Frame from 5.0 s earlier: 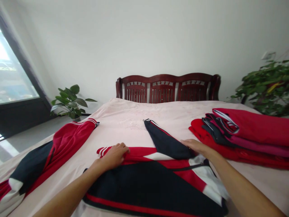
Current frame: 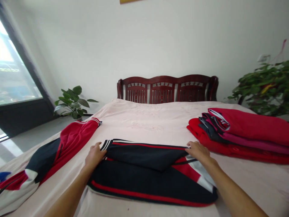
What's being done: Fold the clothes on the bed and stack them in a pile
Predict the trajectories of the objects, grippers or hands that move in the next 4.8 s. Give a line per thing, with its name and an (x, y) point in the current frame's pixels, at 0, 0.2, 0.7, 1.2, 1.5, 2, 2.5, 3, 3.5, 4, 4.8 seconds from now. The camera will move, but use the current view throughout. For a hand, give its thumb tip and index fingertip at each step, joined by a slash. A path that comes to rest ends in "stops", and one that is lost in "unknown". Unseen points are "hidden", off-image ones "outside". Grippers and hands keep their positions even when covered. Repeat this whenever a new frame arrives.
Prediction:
left hand: (107, 150)/(103, 143) (118, 147)/(119, 140) (123, 152)/(122, 145) (130, 160)/(129, 149) (121, 165)/(124, 152) (115, 159)/(119, 151) (132, 170)/(138, 169) (147, 158)/(151, 154) (146, 170)/(146, 172) (143, 175)/(147, 167) (128, 166)/(130, 153)
right hand: (189, 148)/(188, 145) (175, 143)/(174, 136) (175, 152)/(178, 145) (157, 160)/(162, 151) (163, 161)/(168, 151) (164, 160)/(168, 151) (172, 166)/(173, 168) (168, 180)/(165, 180) (171, 180)/(166, 176) (167, 173)/(163, 161) (173, 173)/(176, 161)

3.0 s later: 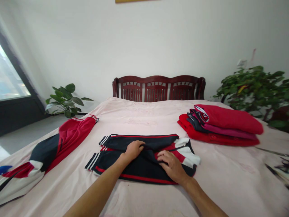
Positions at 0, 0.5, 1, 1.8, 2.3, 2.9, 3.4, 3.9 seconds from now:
left hand: (143, 147)/(146, 144) (143, 155)/(142, 157) (140, 158)/(143, 153) (127, 155)/(128, 145) (125, 153)/(127, 145) (101, 149)/(100, 152) (107, 145)/(108, 151) unknown
right hand: (160, 161)/(158, 162) (163, 160)/(159, 158) (160, 156)/(156, 148) (164, 157)/(167, 149) (179, 157)/(180, 149) stops

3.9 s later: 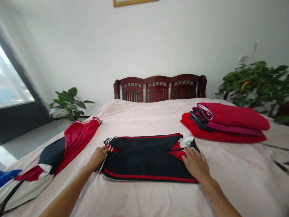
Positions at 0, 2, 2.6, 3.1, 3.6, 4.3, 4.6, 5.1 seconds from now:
red, navy and white track jacket: (149, 158) (165, 158) (166, 159) (163, 159) (143, 154) (169, 162) (165, 162) (164, 161)
right hand: (185, 156)/(185, 149) (169, 141)/(168, 141) (165, 147)/(163, 139) (160, 146)/(160, 141) (150, 138)/(143, 136) (166, 139)/(164, 130) (158, 146)/(159, 138) (172, 148)/(168, 149)

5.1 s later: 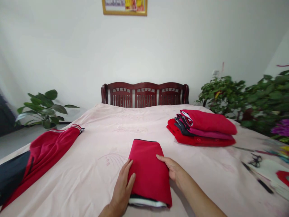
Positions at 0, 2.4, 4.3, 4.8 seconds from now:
red, navy and white track jacket: (148, 172) (211, 119) (207, 117) (207, 117)
red, navy and white track jacket: (34, 163) (34, 163) (117, 156) (119, 157)
left hand: (133, 173)/(133, 162) (133, 176)/(137, 169) (122, 161)/(125, 147) (84, 156)/(90, 147)
right hand: (156, 157)/(152, 158) (184, 116)/(185, 114) (176, 144)/(169, 142) (161, 146)/(160, 143)

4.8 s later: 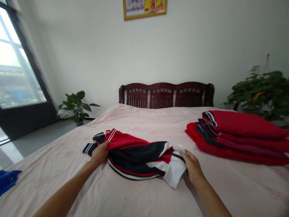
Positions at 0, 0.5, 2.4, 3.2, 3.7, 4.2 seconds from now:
red, navy and white track jacket: (138, 157) (152, 165) (151, 153) (146, 157) (148, 159) (150, 159)
left hand: (105, 150)/(110, 143) (119, 145)/(121, 134) (115, 147)/(115, 143) (105, 150)/(103, 153) (115, 147)/(117, 145) (126, 134)/(121, 137)
right hand: (180, 152)/(179, 149) (203, 155)/(199, 149) (185, 138)/(186, 136) (182, 185)/(173, 185) (178, 150)/(174, 149) unknown

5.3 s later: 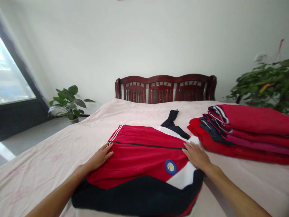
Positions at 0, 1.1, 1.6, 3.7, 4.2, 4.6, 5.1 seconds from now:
red, navy and white track jacket: (144, 163) (147, 162) (147, 157) (150, 169) (153, 164) (148, 167) (149, 168)
left hand: (111, 153)/(114, 145) (113, 145)/(115, 136) (90, 183)/(102, 175) (102, 163)/(107, 160) (108, 151)/(106, 148) unknown
right hand: (184, 150)/(183, 144) (182, 167)/(177, 161) (167, 184)/(162, 173) (202, 159)/(200, 156) unknown

